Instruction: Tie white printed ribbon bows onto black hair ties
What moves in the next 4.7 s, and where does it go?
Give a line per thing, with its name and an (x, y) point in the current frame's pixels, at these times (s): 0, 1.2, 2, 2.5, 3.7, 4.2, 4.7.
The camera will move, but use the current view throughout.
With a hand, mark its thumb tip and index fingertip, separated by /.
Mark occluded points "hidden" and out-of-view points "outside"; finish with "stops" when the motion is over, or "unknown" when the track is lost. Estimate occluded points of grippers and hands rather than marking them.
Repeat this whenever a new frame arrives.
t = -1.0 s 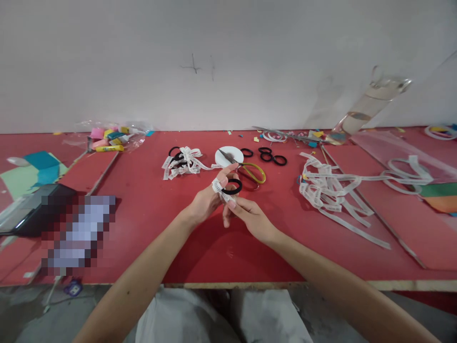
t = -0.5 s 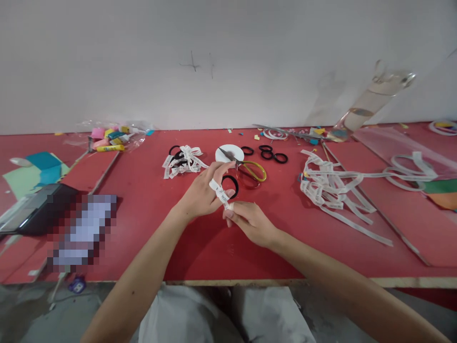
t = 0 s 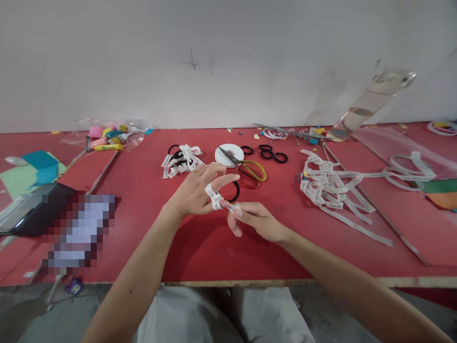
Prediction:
white printed ribbon: (216, 199) (214, 184) (233, 202) (235, 202) (233, 197) stops
black hair tie: (231, 191) (223, 180) (244, 191) stops
left hand: (230, 205)/(238, 182) (220, 169)/(230, 153) (244, 204)/(260, 177) (238, 205)/(254, 189) (248, 196)/(249, 169) (253, 199)/(251, 169) (252, 197)/(249, 168)
right hand: (233, 211)/(234, 229) (227, 211)/(235, 226) (240, 196)/(236, 195) (235, 203)/(232, 195) (235, 200)/(241, 195) stops

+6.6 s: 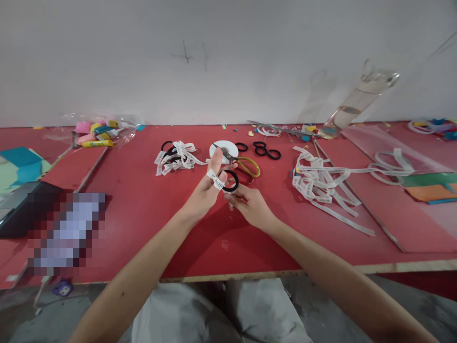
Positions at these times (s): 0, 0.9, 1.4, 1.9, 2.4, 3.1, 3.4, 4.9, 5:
white printed ribbon: (216, 180) (228, 194) (225, 187) (229, 195) (238, 179) (231, 193) (227, 182) (222, 175) (225, 176)
black hair tie: (229, 181) (238, 188) (233, 182) (238, 184) (248, 177) (240, 187) (236, 176) (222, 166) (226, 168)
left hand: (227, 171)/(224, 149) (246, 199)/(243, 159) (241, 192)/(241, 156) (240, 201)/(244, 164) (233, 187)/(242, 175) (238, 194)/(235, 188) (232, 179)/(232, 182) (224, 168)/(222, 174) (227, 171)/(224, 177)
right hand: (225, 195)/(229, 202) (239, 192)/(232, 189) (230, 198)/(230, 194) (233, 191)/(233, 187) (243, 175)/(244, 176) (234, 185)/(236, 186) (242, 190)/(233, 177) (231, 188)/(232, 189) (231, 188)/(230, 187)

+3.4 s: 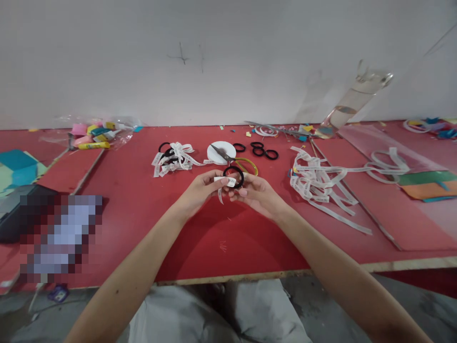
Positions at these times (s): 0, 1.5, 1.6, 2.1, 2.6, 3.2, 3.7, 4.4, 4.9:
white printed ribbon: (224, 183) (219, 176) (222, 177) (226, 181) (231, 180) (234, 183) (236, 184) (235, 177) (237, 181)
black hair tie: (233, 177) (220, 167) (223, 169) (220, 172) (225, 170) (227, 173) (231, 172) (233, 167) (228, 176)
left hand: (230, 180)/(229, 183) (221, 169)/(220, 175) (224, 172)/(222, 178) (229, 178)/(226, 180) (227, 173)/(231, 180) (229, 175)/(226, 187) (231, 177)/(229, 183) (228, 174)/(224, 178) (233, 182)/(231, 180)
right hand: (239, 190)/(231, 178) (229, 189)/(229, 190) (229, 188)/(227, 187) (228, 192)/(231, 198) (229, 186)/(227, 189) (232, 183)/(234, 178) (235, 183)/(238, 183) (241, 178)/(237, 176) (237, 179)/(234, 181)

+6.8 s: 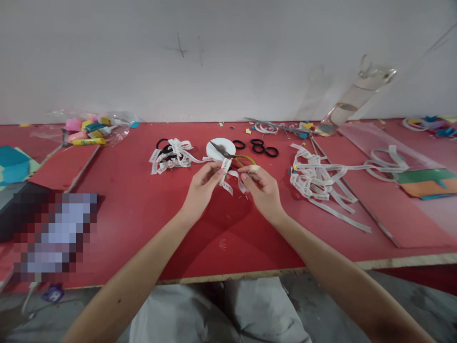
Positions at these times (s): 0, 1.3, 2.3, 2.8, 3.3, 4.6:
white printed ribbon: (228, 173) (230, 180) (224, 177) (226, 176) (227, 177) (224, 183)
black hair tie: (223, 175) (221, 181) (222, 182) (216, 182) (219, 183) hidden
left hand: (225, 171)/(227, 168) (231, 182)/(230, 179) (225, 171)/(226, 170) (223, 170)/(224, 166) (226, 174)/(225, 166) (229, 172)/(227, 175)
right hand: (243, 174)/(239, 173) (233, 179)/(235, 190) (230, 183)/(231, 187) (229, 188)/(232, 186) (227, 188)/(229, 183) (231, 184)/(231, 195)

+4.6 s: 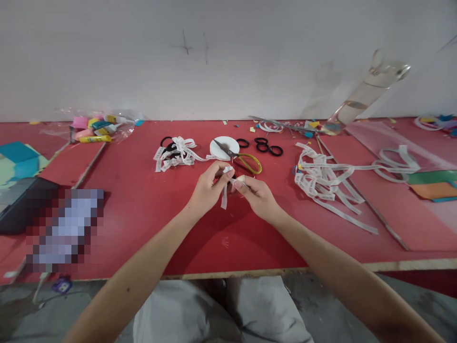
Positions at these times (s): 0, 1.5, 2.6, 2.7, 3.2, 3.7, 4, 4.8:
white printed ribbon: (228, 181) (241, 177) (243, 174) (243, 175) (242, 172) (244, 176) (245, 177) (232, 179)
left hand: (233, 170)/(231, 173) (233, 173)/(232, 181) (246, 188)/(245, 187) (245, 189)/(247, 188) (245, 186)/(239, 186) (243, 186)/(235, 186) (238, 180)/(232, 184) (221, 168)/(222, 176)
right hand: (235, 182)/(234, 194) (241, 173)/(241, 177) (245, 171)/(245, 175) (245, 171)/(244, 175) (243, 175)/(241, 170) (241, 176)/(241, 171) (241, 176)/(242, 173) (226, 185)/(230, 177)

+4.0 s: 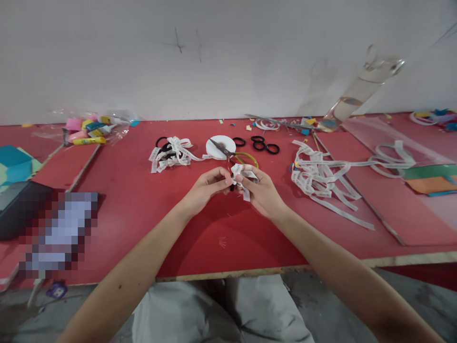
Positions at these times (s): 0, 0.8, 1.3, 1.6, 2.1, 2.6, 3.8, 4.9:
white printed ribbon: (241, 176) (228, 179) (234, 174) (237, 173) (229, 169) (229, 170) (228, 176) (228, 177)
black hair tie: (233, 186) (225, 191) hidden hidden hidden hidden hidden hidden
left hand: (234, 179)/(228, 184) (216, 168)/(218, 176) (225, 166)/(224, 171) (228, 161)/(228, 166) (219, 158)/(221, 165) (222, 159)/(223, 166) stops
right hand: (236, 175)/(238, 172) (222, 185)/(226, 177) (228, 177)/(228, 176) (235, 165)/(231, 172) (236, 161)/(232, 172) (229, 166)/(228, 171) stops

